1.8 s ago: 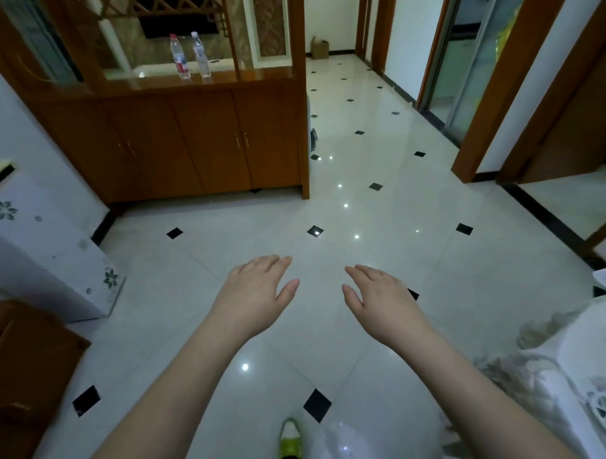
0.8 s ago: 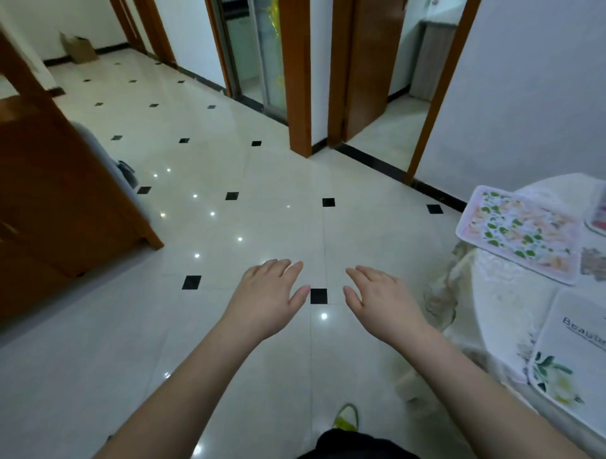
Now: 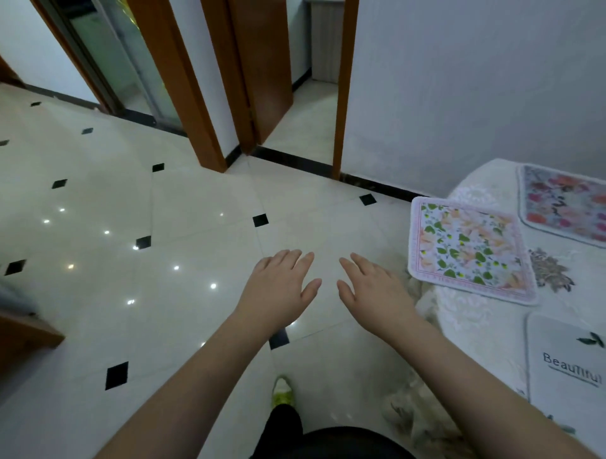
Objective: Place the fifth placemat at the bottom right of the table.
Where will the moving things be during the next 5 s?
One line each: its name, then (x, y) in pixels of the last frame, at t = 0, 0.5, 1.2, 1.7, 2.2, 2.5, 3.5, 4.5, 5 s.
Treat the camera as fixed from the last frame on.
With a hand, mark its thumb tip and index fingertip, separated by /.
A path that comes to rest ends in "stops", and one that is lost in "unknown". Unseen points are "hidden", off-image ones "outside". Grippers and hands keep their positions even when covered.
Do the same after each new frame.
pink-bordered placemat with peach lilies and green leaves: (469, 249) (469, 249) (469, 249) (469, 249) (469, 249) (469, 249) (465, 231) (473, 266) (345, 363)
left hand: (318, 275)/(310, 245) (309, 201)/(311, 181) (417, 168)/(417, 166) (480, 183)/(489, 181) (489, 196)/(496, 207) (478, 212)/(493, 220) (480, 202)/(493, 203) (508, 232)/(549, 239) (426, 334)/(475, 373)
right hand: (340, 280)/(343, 255) (337, 208)/(350, 194) (431, 187)/(443, 182) (478, 209)/(494, 209) (485, 213)/(512, 220) (472, 236)/(493, 245) (488, 262)/(519, 284) (443, 286)/(474, 313) (275, 384)/(272, 423)

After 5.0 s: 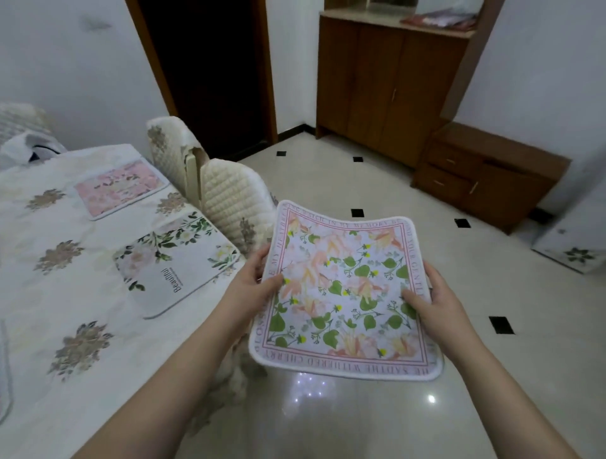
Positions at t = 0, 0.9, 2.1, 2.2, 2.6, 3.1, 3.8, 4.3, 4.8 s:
pink-bordered placemat with peach lilies and green leaves: (346, 290) (365, 207) (354, 135) (343, 134) (307, 120) (297, 105) (255, 95) (216, 91) (199, 89)
left hand: (282, 278)/(275, 246) (314, 194)/(308, 175) (321, 129)/(315, 118) (311, 127)/(304, 117) (278, 114)/(270, 107) (272, 98)/(265, 93) (233, 93)/(224, 88) (194, 91)/(181, 86) (180, 87)/(167, 82)
right hand: (403, 289)/(409, 259) (416, 205)/(421, 184) (386, 128)/(387, 111) (374, 125)/(375, 111) (335, 109)/(336, 99) (320, 94)/(319, 87) (274, 82)/(271, 76) (233, 77)/(229, 71) (213, 76)/(208, 70)

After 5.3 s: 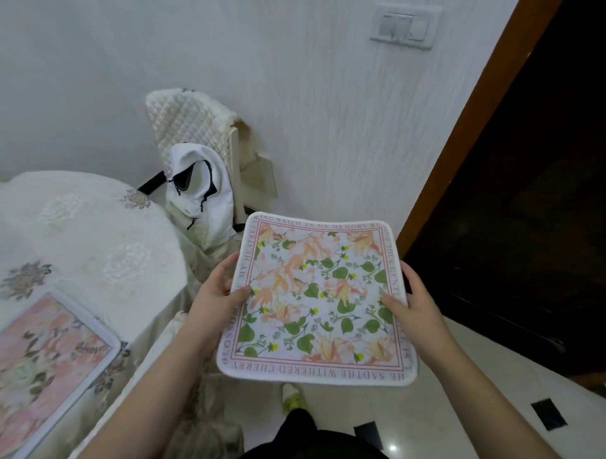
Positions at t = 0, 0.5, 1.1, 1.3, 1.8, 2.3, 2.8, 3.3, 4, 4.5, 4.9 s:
pink-bordered placemat with peach lilies and green leaves: (317, 296) (268, 218) (247, 175) (242, 157) (199, 160) (146, 163) (105, 179) (82, 196) (83, 216) stops
left hand: (252, 289)/(241, 253) (212, 220)/(201, 193) (200, 186)/(180, 169) (198, 174)/(176, 158) (156, 184)/(129, 173) (103, 191)/(76, 186) (82, 217)/(55, 223) (81, 236)/(81, 238) (104, 247)/(105, 247) (103, 245)/(106, 248) (88, 250)/(98, 252)
right hand: (381, 293)/(393, 259) (319, 207)/(322, 179) (286, 160)/(285, 137) (276, 143)/(273, 118) (227, 141)/(220, 124) (173, 140)/(161, 123) (125, 152)/(106, 139) (80, 174)/(75, 172) (56, 199)/(56, 201) (59, 200)/(55, 203) (55, 204)/(47, 204)

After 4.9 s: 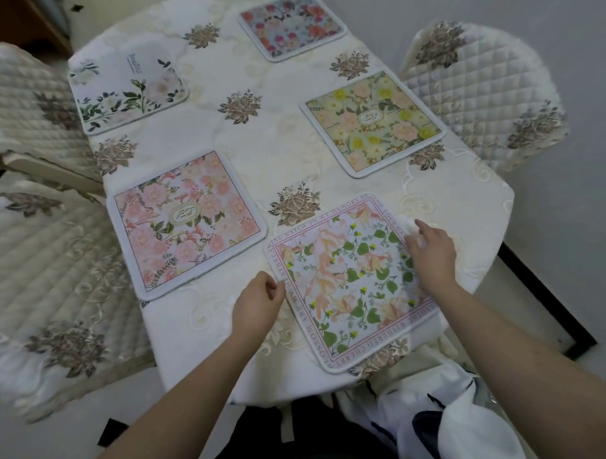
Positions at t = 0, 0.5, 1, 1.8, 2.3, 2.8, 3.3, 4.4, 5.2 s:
left hand: (281, 280)/(274, 292) (314, 243)/(310, 222) (315, 250)/(308, 224) (295, 253)/(278, 226) (330, 290)/(320, 263) (308, 297)/(295, 260) (319, 308)/(314, 280) (293, 323)/(298, 285) (234, 397)/(268, 346)
right hand: (407, 238)/(416, 225) (320, 235)/(317, 218) (327, 237)/(330, 213) (389, 224)/(397, 205) (331, 262)/(332, 241) (396, 273)/(403, 250) (370, 285)/(379, 263) (367, 331)/(392, 312) (281, 410)/(323, 391)

